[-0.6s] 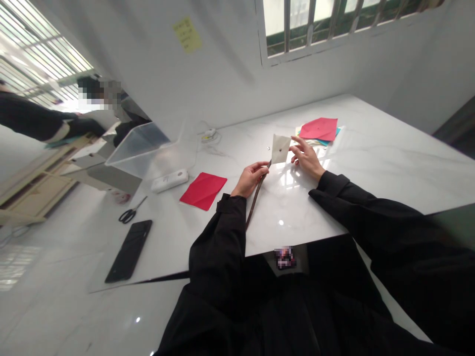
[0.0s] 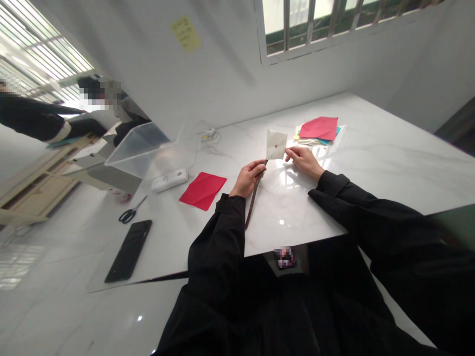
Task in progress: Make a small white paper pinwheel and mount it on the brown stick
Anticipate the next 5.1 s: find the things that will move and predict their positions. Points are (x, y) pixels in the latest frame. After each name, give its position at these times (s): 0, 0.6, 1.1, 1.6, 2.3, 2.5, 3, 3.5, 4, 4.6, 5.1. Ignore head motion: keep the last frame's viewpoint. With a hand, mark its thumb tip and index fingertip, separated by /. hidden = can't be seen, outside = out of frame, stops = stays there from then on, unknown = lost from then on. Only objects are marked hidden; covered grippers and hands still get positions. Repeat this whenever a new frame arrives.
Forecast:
right hand: (286, 150)/(285, 156) (283, 153)/(283, 163) (281, 158)/(281, 164) (282, 155)/(284, 166) (295, 154)/(297, 130) (295, 159)/(291, 155) (296, 160)/(291, 158) (295, 162)/(290, 162) (296, 155)/(296, 133) (293, 163)/(290, 164) (295, 160)/(288, 154)

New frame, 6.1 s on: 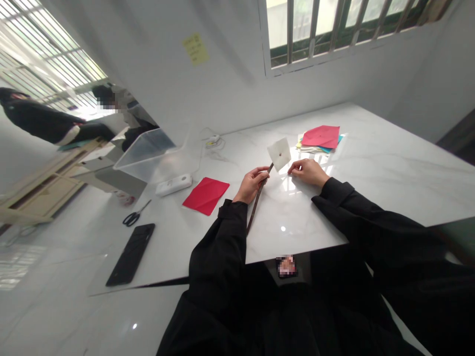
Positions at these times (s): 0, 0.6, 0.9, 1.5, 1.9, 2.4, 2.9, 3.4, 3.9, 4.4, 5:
white paper pinwheel: (280, 154) (253, 142) (249, 147) (252, 161) (254, 165) (254, 167) (257, 168) (256, 168) (261, 161) (263, 159) (260, 167)
brown stick: (257, 200) (269, 191) (276, 190) (280, 204) (284, 209) (284, 204) (286, 206) (290, 215) (285, 211) (286, 208) (289, 211)
small metal pin: (281, 154) (254, 142) (250, 147) (252, 162) (255, 165) (255, 167) (258, 169) (258, 169) (262, 161) (263, 160) (261, 168)
left hand: (271, 173)/(270, 170) (260, 165)/(259, 163) (263, 167)/(260, 165) (251, 164)/(249, 162) (255, 165)/(251, 163) (253, 165)/(252, 161) (257, 168)/(257, 165) (258, 168)/(257, 162) (257, 167)/(255, 166) (253, 162)/(255, 161) (260, 173)/(257, 164)
right hand: (294, 171)/(289, 173) (274, 177)/(272, 181) (267, 175)/(268, 185) (269, 192)/(268, 197) (267, 182)/(267, 186) (269, 158)/(272, 166) (264, 165)/(265, 165) (265, 168)/(265, 163) (270, 165)/(272, 160) (271, 162)/(274, 160) (269, 167)/(272, 166)

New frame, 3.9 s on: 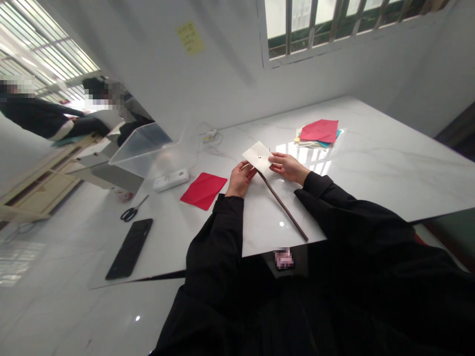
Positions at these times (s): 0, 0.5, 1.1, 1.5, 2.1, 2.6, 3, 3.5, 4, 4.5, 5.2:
white paper pinwheel: (258, 156) (260, 154) (257, 162) (256, 164) (256, 162) (257, 163) (258, 165) (258, 166) (258, 167) (259, 167) (254, 164)
small metal pin: (259, 156) (260, 155) (258, 163) (257, 166) hidden hidden hidden hidden hidden (272, 153) hidden
right hand: (267, 160)/(269, 155) (268, 157)/(271, 155) (266, 162)/(269, 161) (265, 163)/(268, 161) (257, 169)/(255, 167) (260, 168)/(258, 167) (260, 168)/(259, 168) (262, 169)/(260, 168) (262, 169)/(261, 170) (277, 156)/(272, 155) (286, 154)/(281, 155)

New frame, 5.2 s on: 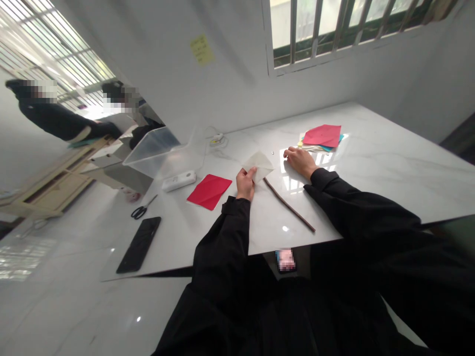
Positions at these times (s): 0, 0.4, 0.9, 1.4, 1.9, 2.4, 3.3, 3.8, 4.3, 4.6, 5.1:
white paper pinwheel: (258, 166) (258, 166) (261, 166) (261, 167) (261, 167) (262, 164) (265, 159) (271, 161) (271, 167) (270, 172) (275, 172)
left hand: (257, 167)/(253, 164) (257, 167)/(254, 163) (258, 166)/(254, 163) (261, 167)/(256, 163) (262, 168)/(257, 163) (265, 168)/(251, 157) (265, 168)/(260, 167) (271, 174)/(265, 167) (260, 179)/(248, 156) (255, 175)/(255, 158) (266, 179)/(265, 160)
right hand: (289, 158)/(284, 158) (281, 157)/(276, 159) (273, 161)/(273, 164) (271, 167)/(274, 174) (270, 168)/(274, 175) (272, 165)/(276, 172) (271, 165)/(277, 156) (272, 169)/(280, 149) (278, 163)/(277, 167) (273, 168)/(273, 170) (280, 162)/(277, 163)

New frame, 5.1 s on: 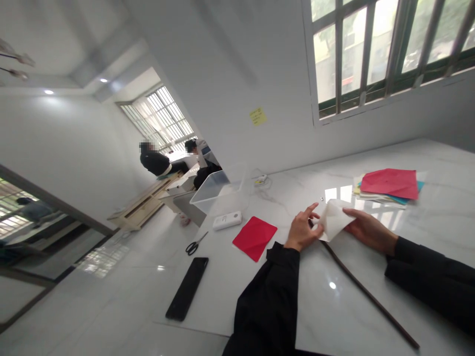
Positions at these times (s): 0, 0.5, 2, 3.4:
left hand: (322, 226)/(319, 203) (329, 227)/(323, 206) (314, 211)/(308, 212) (307, 206)/(313, 209)
right hand: (341, 209)/(336, 209) (342, 209)/(333, 210) (347, 210)/(348, 222) (342, 212)/(335, 212)

